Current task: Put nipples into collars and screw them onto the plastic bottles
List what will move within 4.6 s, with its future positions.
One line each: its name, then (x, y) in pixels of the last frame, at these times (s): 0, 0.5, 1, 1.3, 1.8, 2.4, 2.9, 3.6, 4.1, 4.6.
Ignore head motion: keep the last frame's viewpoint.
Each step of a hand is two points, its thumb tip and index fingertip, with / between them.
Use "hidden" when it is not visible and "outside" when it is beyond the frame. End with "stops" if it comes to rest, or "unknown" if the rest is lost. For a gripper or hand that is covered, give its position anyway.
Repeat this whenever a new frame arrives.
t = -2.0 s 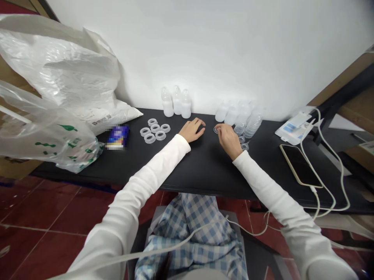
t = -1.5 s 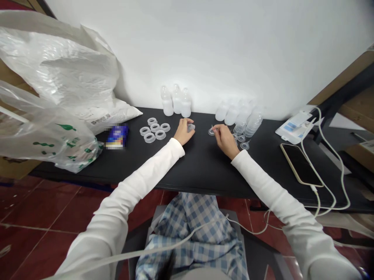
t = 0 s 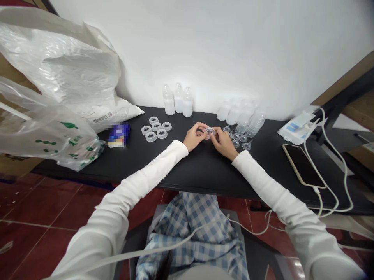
right hand: (209, 134)/(209, 131) (208, 135)/(209, 135) (209, 135)/(210, 135) (209, 133)/(213, 135) (208, 134)/(212, 136) (210, 131)/(212, 133) (208, 134)/(214, 135) (210, 133)/(216, 134) (208, 134)/(215, 133) (209, 134)/(219, 135)

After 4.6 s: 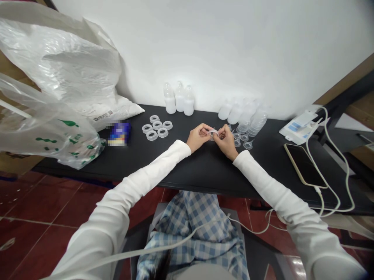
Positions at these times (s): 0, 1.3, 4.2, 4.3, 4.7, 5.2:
translucent screw collar: (212, 134) (230, 129) (212, 129) (212, 128) (216, 129) (213, 132)
clear silicone nipple: (213, 131) (235, 129) hidden hidden (221, 129) (219, 133)
frosted plastic bottle: (224, 110) (224, 110) (200, 129) stops
left hand: (211, 135)/(212, 130) (220, 117)/(215, 109) (197, 119)/(195, 128) (197, 119)/(193, 127) (201, 128)/(197, 120) (199, 125)/(197, 120)
right hand: (210, 133)/(220, 134) (241, 124)/(237, 127) (220, 133)/(212, 133) (220, 131)/(213, 129) (222, 129)/(221, 119) (211, 137)/(214, 128)

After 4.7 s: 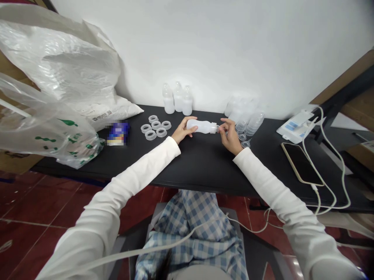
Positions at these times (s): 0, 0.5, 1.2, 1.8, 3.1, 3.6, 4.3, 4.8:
translucent screw collar: (214, 128) (211, 131) (214, 131) (216, 135) (207, 125) (208, 127) (214, 136) (218, 134)
clear silicone nipple: (219, 128) (217, 133) (219, 133) (222, 135) (212, 126) (214, 129) (218, 138) hidden
frosted plastic bottle: (200, 126) (198, 127) (200, 128) (202, 132) (193, 124) (194, 124) (201, 134) (204, 132)
clear dome bottle cap: hidden hidden hidden hidden (242, 124) (216, 129) (220, 138) (223, 134)
left hand: (199, 128)/(196, 120) (198, 125)/(196, 120) (198, 135)/(194, 123) (198, 141)/(193, 128) (188, 122)/(188, 115) (189, 123)/(190, 116) (199, 121)/(195, 130) (206, 128)/(198, 127)
right hand: (219, 128)/(219, 119) (209, 137)/(212, 128) (212, 134)/(215, 132) (213, 132)/(221, 137) (235, 120)/(238, 112) (216, 133)/(219, 125) (218, 135)/(216, 131) (226, 130)/(222, 129)

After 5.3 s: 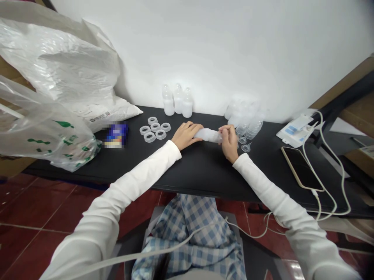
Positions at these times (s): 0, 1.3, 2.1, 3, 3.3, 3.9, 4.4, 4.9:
translucent screw collar: (217, 137) (177, 99) stops
frosted plastic bottle: (205, 135) (177, 110) stops
clear dome bottle cap: (222, 138) (177, 94) stops
translucent screw collar: (165, 127) hidden (202, 133) (214, 134) (215, 133) (212, 134) stops
clear silicone nipple: hidden hidden (227, 138) (223, 135) (224, 134) (214, 133) stops
left hand: (203, 139)/(203, 131) (174, 120)/(168, 111) (204, 136)/(205, 131) (214, 126)/(212, 128) (217, 133)/(213, 129) (213, 133)/(212, 130) (212, 134)/(212, 132) (210, 134)/(212, 133)
right hand: (224, 131)/(218, 129) (227, 136)/(230, 142) (234, 139)/(227, 136) (217, 132)/(218, 131) (217, 131)/(222, 128) (212, 132)/(215, 133) (211, 133)/(215, 136) (211, 134)/(215, 136)

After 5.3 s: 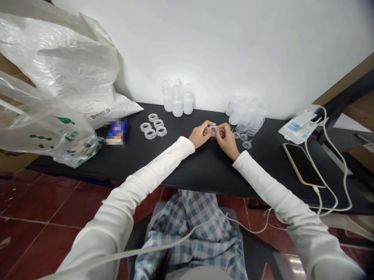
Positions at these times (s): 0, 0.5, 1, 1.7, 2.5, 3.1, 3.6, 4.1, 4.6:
translucent screw collar: (212, 131) (212, 132) (211, 132) (214, 129) (212, 130) (215, 130) (211, 128) (211, 130) (227, 129)
clear silicone nipple: (213, 130) (212, 131) (212, 131) (214, 129) (212, 129) (215, 130) (214, 125) (215, 128) (231, 127)
right hand: (213, 129)/(217, 131) (211, 131)/(216, 133) (210, 130)/(215, 133) (214, 129)/(218, 130) (213, 129)/(216, 131) (215, 127)/(220, 130) (211, 131)/(218, 127) (215, 127)/(214, 128) (234, 123)/(233, 126)

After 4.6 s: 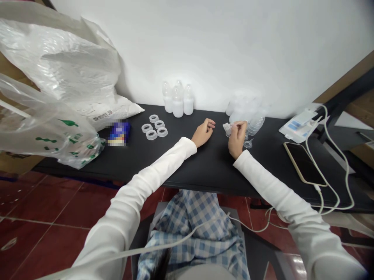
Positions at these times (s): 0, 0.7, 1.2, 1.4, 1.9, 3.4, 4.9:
translucent screw collar: (227, 129) (236, 130) (232, 127) (227, 127) (220, 126) (210, 130) (214, 134)
clear silicone nipple: (231, 127) (240, 128) (236, 126) (231, 125) (224, 126) hidden (220, 135)
frosted plastic bottle: (230, 107) (232, 107) (215, 112) (206, 122) (204, 128) hidden (200, 130)
left hand: (211, 129)/(214, 124) (232, 111)/(230, 101) (219, 118)/(212, 111) (207, 130)/(203, 121) (204, 134)/(197, 117) unknown
right hand: (234, 123)/(234, 126) (243, 125)/(241, 127) (240, 122)/(238, 125) (234, 121)/(234, 123) (225, 124)/(225, 124) (214, 134)/(212, 132) (212, 135)/(215, 133)

